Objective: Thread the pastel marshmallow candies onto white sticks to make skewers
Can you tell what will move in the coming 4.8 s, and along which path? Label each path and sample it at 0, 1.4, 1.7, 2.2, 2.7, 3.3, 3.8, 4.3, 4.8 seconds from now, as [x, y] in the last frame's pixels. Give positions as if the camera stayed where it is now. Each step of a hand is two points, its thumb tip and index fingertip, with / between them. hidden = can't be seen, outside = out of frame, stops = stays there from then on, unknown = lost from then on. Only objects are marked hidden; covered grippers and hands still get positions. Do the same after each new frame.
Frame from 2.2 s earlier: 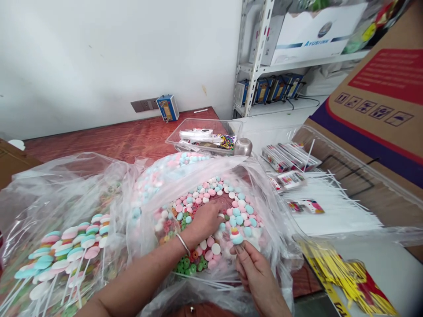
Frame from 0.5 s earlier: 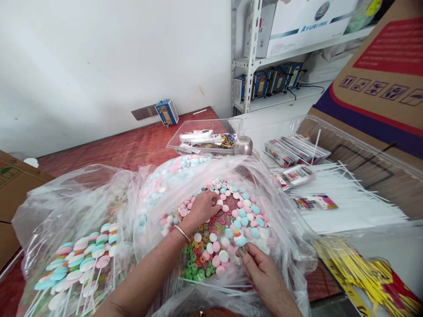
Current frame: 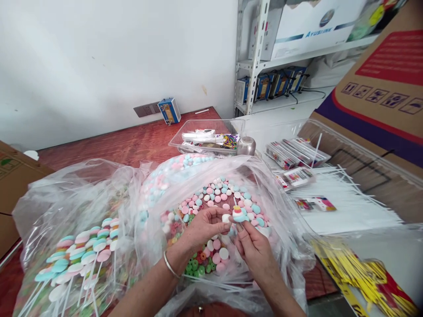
candy skewer with blue marshmallows: [239, 216] [231, 230] [230, 224] [224, 231] [222, 221] [216, 243] [202, 248] stops
white marshmallow: [226, 217] [225, 218] [227, 217] [223, 216] [219, 215] [211, 235] [197, 241] stops
left hand: [233, 225]/[232, 215] [225, 222]/[229, 215] [226, 228]/[230, 214] [221, 207]/[224, 218] [207, 221]/[203, 207] [168, 231]/[174, 227] [181, 235]/[185, 232] [182, 233]/[183, 227] [184, 236]/[185, 230]
right hand: [235, 224]/[230, 230] [231, 235]/[227, 245] [228, 229]/[226, 239] [230, 250]/[230, 250] [227, 235]/[227, 247] [222, 256]/[222, 264] [210, 260]/[211, 271] [208, 258]/[210, 273] [209, 260]/[214, 279]

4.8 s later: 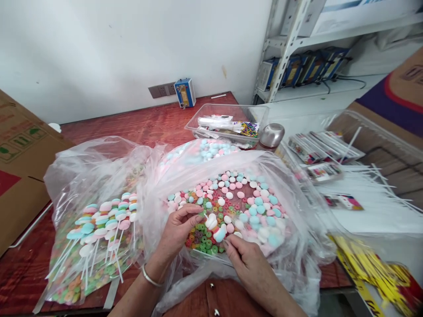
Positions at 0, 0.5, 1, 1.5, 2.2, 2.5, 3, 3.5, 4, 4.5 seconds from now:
candy skewer with blue marshmallows: [216, 230] [221, 231] [221, 225] [223, 226] [225, 223] [229, 219] [243, 210] [252, 211] stops
white marshmallow: [211, 223] [216, 223] [217, 218] [218, 219] [221, 217] [226, 214] [242, 204] [250, 205] stops
green gummy ring: [203, 212] [209, 215] [212, 211] [211, 211] [224, 204] [230, 202] [240, 198] [248, 199] stops
left hand: [201, 217]/[202, 211] [208, 218]/[209, 214] [210, 218]/[209, 216] [210, 207]/[210, 205] [217, 207]/[216, 200] [223, 200]/[231, 207] [235, 187]/[240, 192] [229, 197]/[233, 199] [223, 183]/[230, 180] [228, 188]/[231, 183]
right hand: [225, 241]/[229, 259] [232, 243]/[231, 256] [231, 238]/[230, 251] [231, 240]/[229, 250] [233, 237]/[229, 245] [236, 236]/[227, 229] [248, 217]/[242, 226] [256, 220]/[252, 231] [256, 220]/[248, 229] [256, 219]/[247, 227]

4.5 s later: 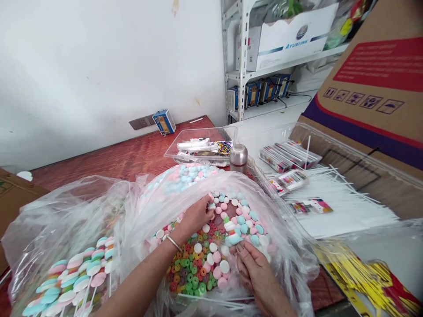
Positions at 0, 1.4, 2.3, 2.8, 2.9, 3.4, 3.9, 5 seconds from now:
candy skewer with blue marshmallows: [232, 233] [229, 239] [218, 233] [220, 246] [220, 247] [69, 253] [53, 275] [48, 280]
white stick skewer with white and pink marshmallows: hidden hidden hidden hidden hidden hidden [206, 299] [219, 276]
white marshmallow: [229, 226] [225, 238] [214, 232] [215, 247] [215, 249] hidden hidden hidden
green gummy ring: [227, 220] [222, 230] [211, 226] hidden hidden hidden hidden hidden
blue and white marshmallow: [211, 205] [217, 222] [207, 218] [205, 228] [206, 229] [49, 255] [51, 271] hidden
left hand: [211, 211]/[213, 206] [218, 228]/[220, 216] [203, 210]/[211, 215] [203, 224]/[214, 230] [201, 226]/[212, 231] [62, 255]/[58, 242] [57, 269]/[47, 259] [189, 250]/[196, 248]
right hand: [237, 242]/[232, 253] [235, 257]/[234, 270] [227, 262]/[221, 253] unknown

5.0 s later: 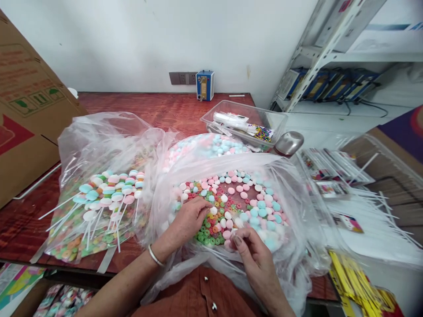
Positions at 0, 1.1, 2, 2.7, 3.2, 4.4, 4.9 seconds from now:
white stick skewer with white and pink marshmallows: [236, 238] [262, 230] [236, 207] [237, 211] [238, 214] [217, 218] [222, 216]
left hand: [209, 208]/[215, 209] [216, 183]/[217, 186] [237, 191]/[232, 189] [235, 207]/[237, 203] [201, 195]/[209, 191] [211, 208]/[213, 207] [211, 203]/[215, 207]
right hand: [236, 235]/[234, 243] [264, 229]/[260, 238] [240, 217]/[231, 204] [238, 218]/[235, 216] [239, 217]/[237, 214] [224, 228]/[218, 235] [228, 227]/[229, 237]

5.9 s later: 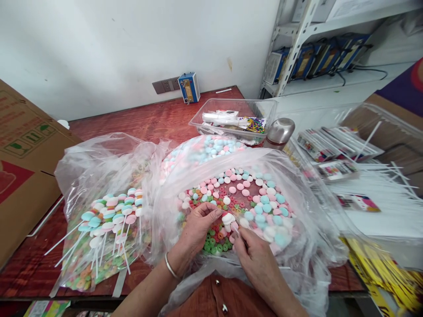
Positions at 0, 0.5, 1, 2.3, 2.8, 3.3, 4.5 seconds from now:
white stick skewer with white and pink marshmallows: [229, 220] [234, 225] [259, 213] [249, 216] [251, 211] [249, 214] [240, 212]
pink marshmallow: hidden hidden hidden hidden [236, 179] [239, 190] [235, 204]
left hand: [223, 210]/[219, 211] [234, 219]/[232, 223] [234, 188]/[237, 193] [230, 171]/[230, 175] [239, 180]/[236, 178] [246, 196]/[241, 187] [206, 204]/[213, 196]
right hand: [236, 233]/[233, 244] [239, 230]/[232, 239] [261, 221]/[256, 233] [250, 223]/[249, 235] [254, 220]/[246, 226] [250, 221]/[247, 235] [244, 220]/[249, 237]

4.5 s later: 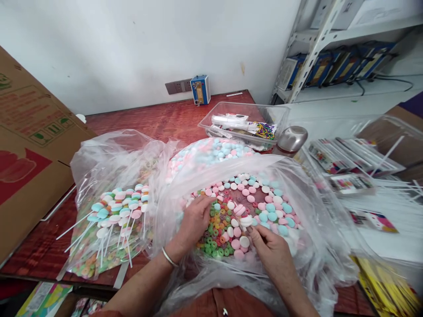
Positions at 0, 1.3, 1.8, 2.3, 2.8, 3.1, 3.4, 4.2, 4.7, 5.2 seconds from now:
white stick skewer with white and pink marshmallows: [244, 217] [230, 221] [232, 220] [231, 223] [234, 222] [230, 216] [238, 221] [255, 216] [272, 216] [274, 216]
pink marshmallow: [239, 210] [224, 216] [227, 212] [226, 216] [229, 216] [225, 208] [234, 214] [253, 209] [271, 209] [272, 209]
left hand: [210, 206]/[218, 199] [216, 210]/[218, 208] [212, 206]/[218, 206] [218, 207]/[218, 207] [226, 210]/[225, 209] [224, 196]/[231, 199] [235, 202]/[240, 213] [231, 188]/[235, 187] [239, 181]/[243, 178] [242, 185]/[244, 189]
right hand: [248, 226]/[251, 244] [238, 232]/[235, 241] [240, 232]/[239, 244] [239, 233]/[239, 246] [242, 232]/[239, 245] [241, 232]/[230, 220] [244, 234]/[235, 228] [258, 225]/[249, 231] [274, 225]/[263, 228] [275, 225]/[265, 230]

